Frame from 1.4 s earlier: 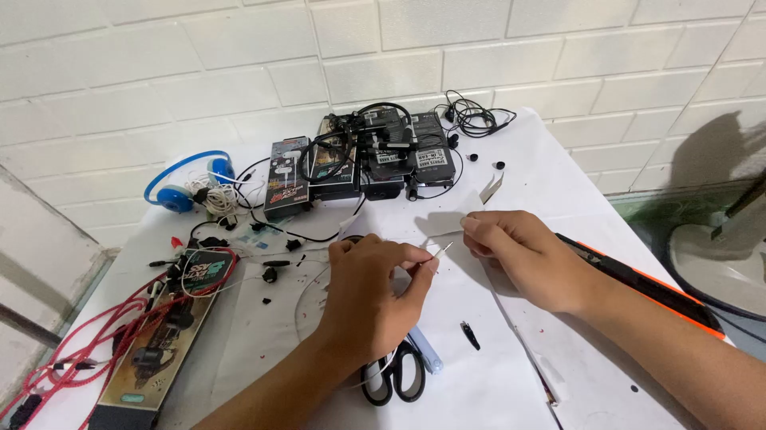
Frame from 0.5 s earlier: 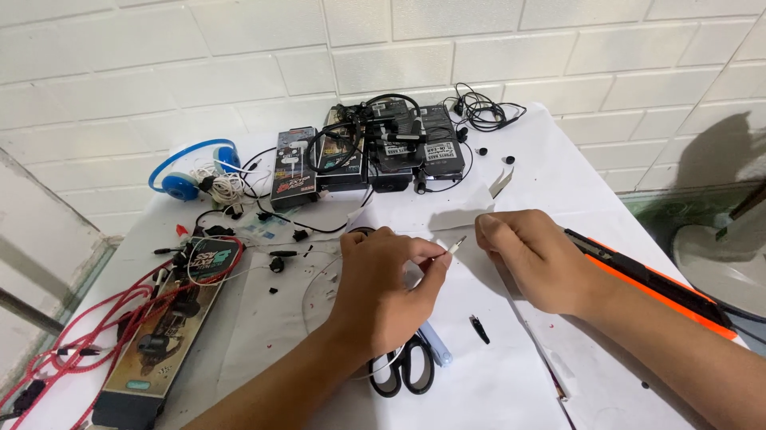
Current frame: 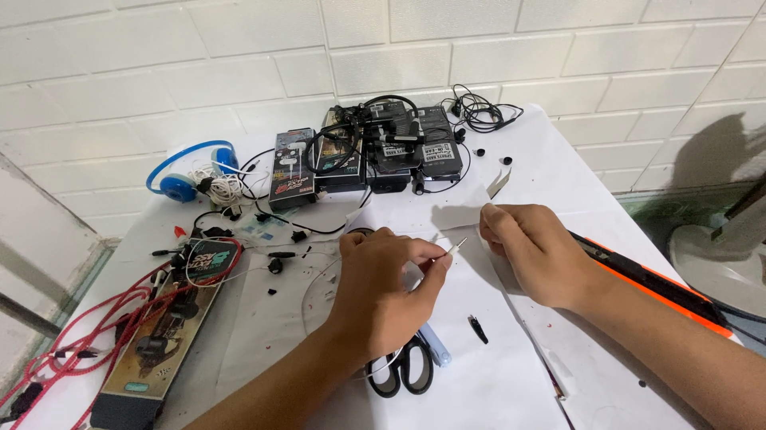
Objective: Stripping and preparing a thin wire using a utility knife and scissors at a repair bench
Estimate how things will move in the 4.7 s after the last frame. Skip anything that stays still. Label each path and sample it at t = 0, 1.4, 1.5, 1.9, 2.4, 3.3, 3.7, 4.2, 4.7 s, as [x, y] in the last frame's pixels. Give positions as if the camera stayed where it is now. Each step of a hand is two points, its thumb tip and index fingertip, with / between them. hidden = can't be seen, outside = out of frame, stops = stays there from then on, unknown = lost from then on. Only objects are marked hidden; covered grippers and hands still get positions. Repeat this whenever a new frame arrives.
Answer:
thin white audio cable with plug: [450, 252] [410, 231] [411, 230] [405, 227] [397, 225] [416, 239] [412, 235] stops
light blue craft knife: [432, 339] [432, 339] [432, 339] [437, 279] [454, 240] [453, 245] [450, 247] [448, 256] [447, 255]
left hand: [446, 262]/[450, 272] [404, 238]/[404, 243] [407, 239]/[407, 244] [400, 232]/[402, 243] [394, 233]/[397, 238] [416, 245]/[411, 262] [413, 242]/[409, 256] [411, 243]/[409, 255] [413, 235]/[407, 260]
right hand: [491, 205]/[513, 244] [444, 313]/[438, 301] [451, 295]/[443, 291] [436, 285]/[452, 275] [461, 247]/[465, 244] [448, 257]/[471, 252] [447, 258]/[468, 251] [446, 266]/[466, 258] [449, 267]/[467, 257]

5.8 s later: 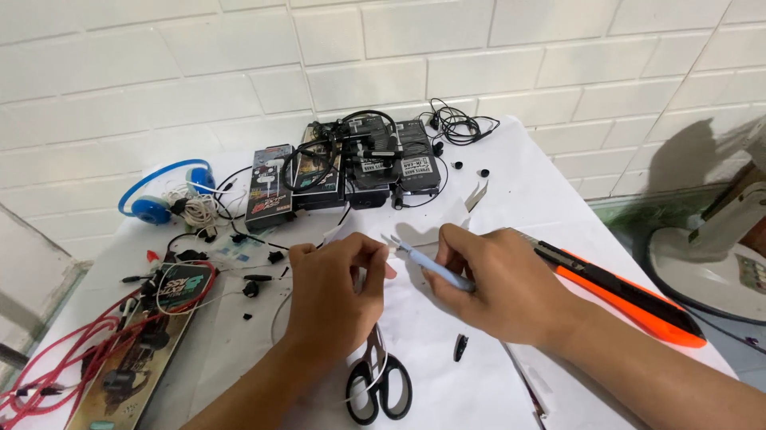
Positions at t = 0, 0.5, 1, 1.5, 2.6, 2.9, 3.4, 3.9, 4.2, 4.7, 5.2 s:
light blue craft knife: [431, 265] [426, 268] [427, 273] [429, 277] [429, 277] [429, 277] [418, 275] [410, 258] [413, 254] [420, 245] [418, 244]
left hand: [389, 253]/[387, 269] [392, 255]/[389, 267] [388, 254]/[390, 257] [395, 265]/[394, 261] [392, 265]/[392, 262] [394, 264]/[393, 258] [370, 253]/[381, 226] [379, 253]/[381, 249] [379, 253]/[380, 252] [380, 251]/[376, 251] [380, 250]/[381, 258]
right hand: [428, 276]/[448, 274] [428, 281]/[446, 277] [426, 283]/[452, 274] [537, 349]/[491, 339] unknown

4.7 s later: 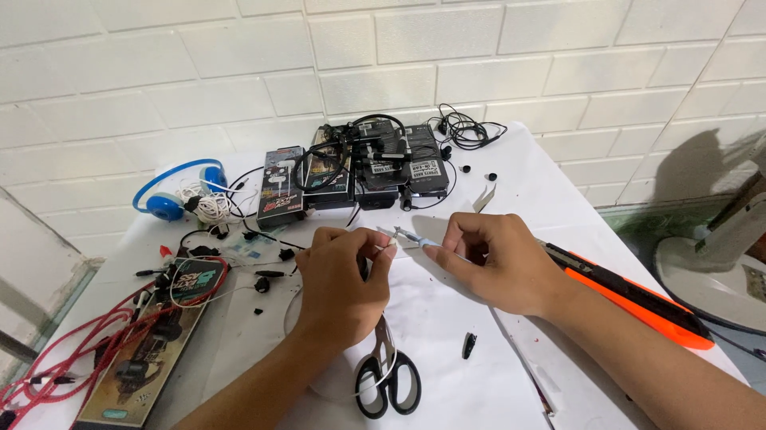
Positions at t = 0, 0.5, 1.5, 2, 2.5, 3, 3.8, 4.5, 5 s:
thin white audio cable with plug: [391, 242] [392, 241] [392, 238] [393, 240] [392, 239] [390, 239] [398, 247] [400, 248] [407, 250]
left hand: [391, 249]/[387, 250] [391, 248]/[391, 257] [389, 242]/[388, 250] [391, 246]/[386, 254] [388, 245]/[383, 249] [385, 247]/[386, 247] [395, 253]/[391, 264] stops
right hand: [438, 256]/[448, 265] [436, 254]/[447, 268] [443, 244]/[440, 265] [443, 246]/[446, 262] [438, 252]/[441, 270] [435, 247]/[464, 267] stops

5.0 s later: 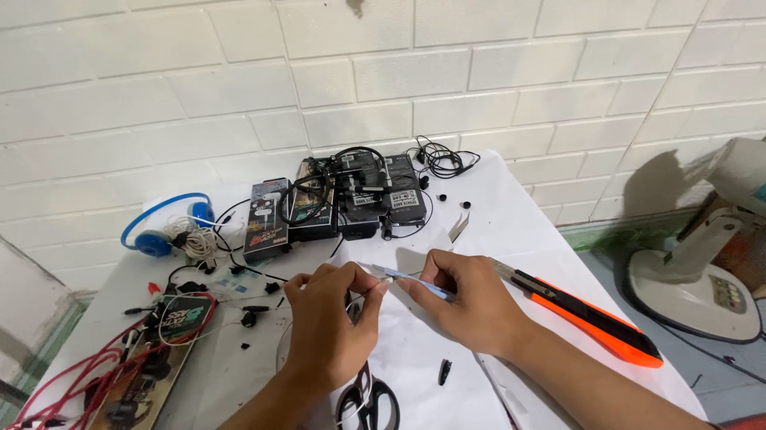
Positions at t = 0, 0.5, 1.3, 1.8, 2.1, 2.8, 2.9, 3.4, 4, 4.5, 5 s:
left hand: [382, 289]/[374, 295] [379, 288]/[370, 292] [382, 287]/[376, 293] [378, 290]/[376, 293] [378, 294]/[375, 295] [383, 301]/[383, 297] stops
right hand: [405, 284]/[440, 296] [405, 283]/[441, 296] [406, 284]/[440, 297] [405, 287]/[435, 300] [404, 288]/[434, 301] [405, 286]/[434, 298] [406, 287]/[435, 297] [410, 289]/[436, 296] [413, 293]/[425, 299] stops

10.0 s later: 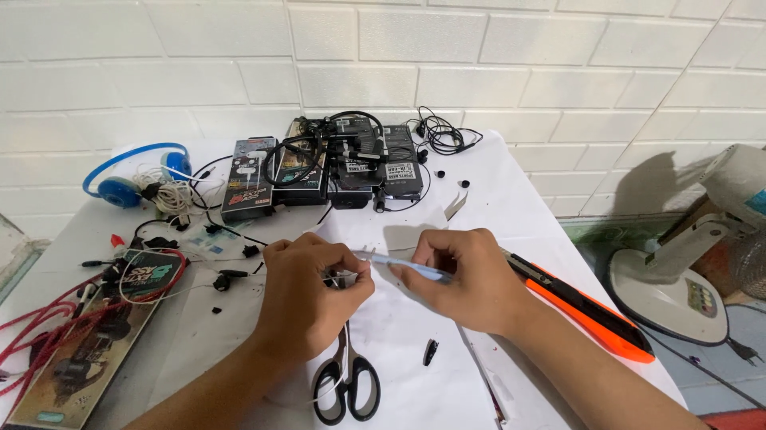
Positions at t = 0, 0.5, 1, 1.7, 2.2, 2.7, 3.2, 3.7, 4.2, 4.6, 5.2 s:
light blue craft knife: [405, 264] [409, 263] [408, 261] [412, 259] [414, 256] [410, 261] [411, 262] [414, 249] [412, 259] [409, 262] [406, 266]
left hand: [368, 275]/[361, 279] [370, 278]/[363, 280] [369, 278]/[365, 278] [371, 281]/[367, 278] [369, 281]/[366, 277] [371, 282]/[367, 278] [369, 278]/[367, 271] [370, 264]/[357, 224] [369, 266]/[345, 203] [369, 264]/[339, 197] [365, 263]/[351, 211]
right hand: [398, 270]/[428, 282] [400, 271]/[427, 279] [402, 268]/[430, 277] [405, 267]/[432, 277] [406, 264]/[434, 274] [403, 267]/[432, 278] [405, 264]/[436, 278] [406, 254]/[440, 275] [405, 264]/[436, 278] [403, 267]/[434, 283] [395, 271]/[429, 286]

